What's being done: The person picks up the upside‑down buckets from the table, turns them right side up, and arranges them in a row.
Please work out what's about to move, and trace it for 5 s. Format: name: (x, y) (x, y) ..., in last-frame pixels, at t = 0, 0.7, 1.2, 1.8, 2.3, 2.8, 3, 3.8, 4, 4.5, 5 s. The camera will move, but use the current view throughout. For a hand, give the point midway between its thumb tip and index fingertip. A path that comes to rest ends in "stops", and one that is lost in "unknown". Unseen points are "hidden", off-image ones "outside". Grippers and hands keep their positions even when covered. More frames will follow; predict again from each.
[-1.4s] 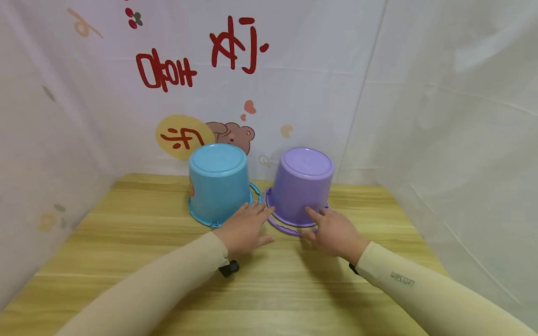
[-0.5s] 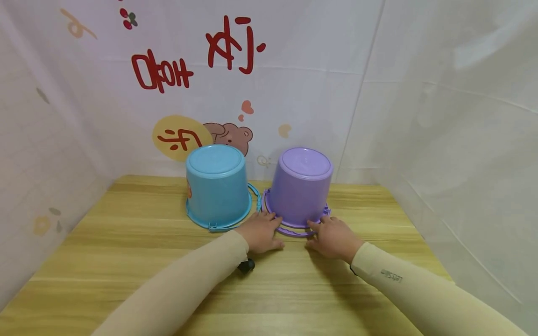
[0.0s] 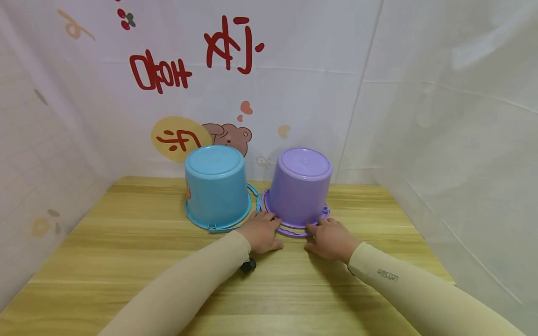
purple plastic bucket: (299, 188) (299, 191) (300, 191) (301, 187) (301, 182) (302, 175) (302, 173) (303, 173) (302, 177) (298, 194) (299, 194)
left hand: (284, 234) (284, 234) (285, 233) (284, 228) (285, 218) (287, 207) (286, 202) (287, 188) (286, 184) (283, 180) (278, 181)
right hand: (307, 237) (310, 243) (311, 242) (313, 234) (315, 225) (319, 215) (319, 210) (321, 194) (320, 190) (321, 186) (324, 184)

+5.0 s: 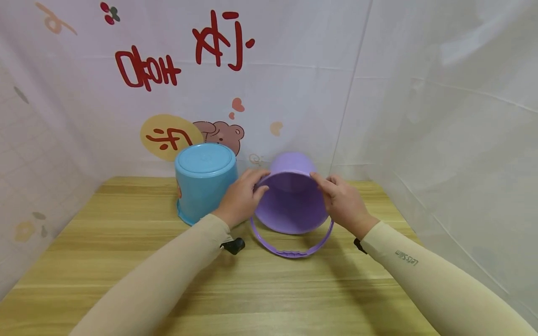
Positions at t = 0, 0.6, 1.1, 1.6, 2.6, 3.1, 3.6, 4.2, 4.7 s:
purple plastic bucket: (292, 192) (295, 193) (296, 193) (295, 190) (293, 184) (294, 180) (295, 178) stops
left hand: (270, 180) (268, 179) (267, 175) (267, 170) (259, 169) (261, 173) (266, 174) (269, 179) (270, 178)
right hand: (316, 182) (323, 173) (326, 170) (331, 171) (331, 168) (334, 167) (335, 167) (323, 176) (323, 182)

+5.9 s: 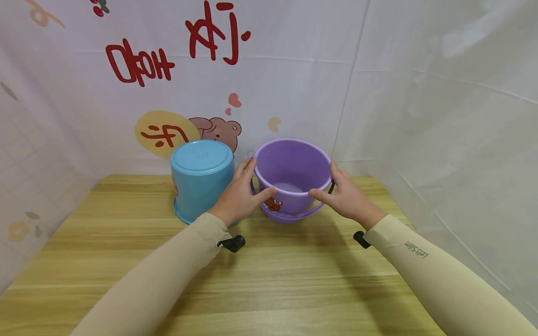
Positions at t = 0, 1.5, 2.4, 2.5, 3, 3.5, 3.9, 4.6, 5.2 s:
purple plastic bucket: (292, 179) (290, 176) (289, 171) stops
left hand: (266, 171) (271, 165) (271, 158) (270, 157) unknown

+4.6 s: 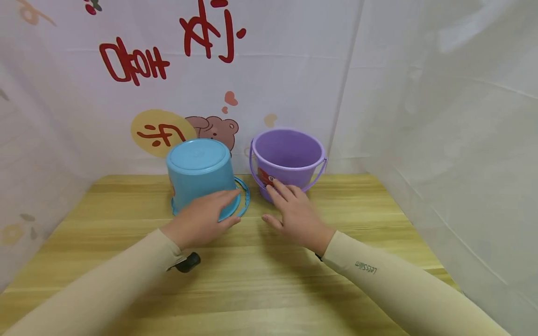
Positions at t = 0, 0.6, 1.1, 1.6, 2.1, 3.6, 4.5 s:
left hand: (240, 204) (193, 231) (192, 234) (192, 235) (194, 233) (191, 232) (188, 219)
right hand: (267, 201) (234, 215) (228, 224) unknown

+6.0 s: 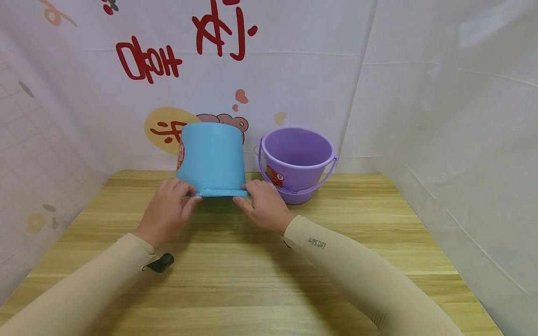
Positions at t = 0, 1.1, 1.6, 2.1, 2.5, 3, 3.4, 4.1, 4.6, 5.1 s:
blue plastic bucket: (212, 161) (211, 161) (210, 163) (209, 165) (208, 167) (208, 170) (208, 174) (208, 186) (210, 193) (210, 194)
left hand: (195, 198) (194, 191) (192, 186) (189, 184) (187, 182) (186, 182) (185, 180) (185, 177) (187, 174) (186, 172)
right hand: (238, 197) (240, 191) (240, 186) (239, 183) (241, 182) (241, 182) (241, 181) (243, 179) (244, 178) (244, 172)

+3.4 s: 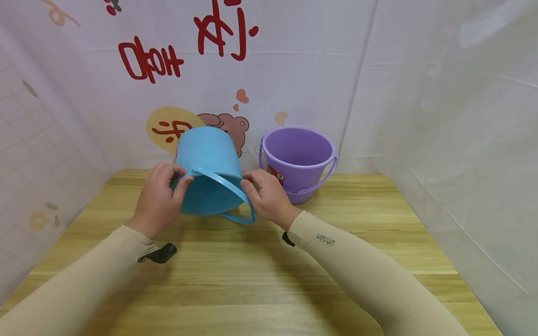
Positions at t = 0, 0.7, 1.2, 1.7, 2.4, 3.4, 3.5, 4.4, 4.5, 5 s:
blue plastic bucket: (208, 173) (209, 185) (211, 192) (210, 193) (212, 194) (216, 191) (216, 190) (210, 182) (209, 181) (206, 178)
left hand: (186, 179) (186, 176) (188, 173) (187, 170) (187, 168) (187, 168) (185, 168) (172, 158) (170, 157) (166, 157)
right hand: (242, 180) (243, 178) (245, 177) (245, 171) (244, 172) (251, 161) (252, 160) (247, 170) stops

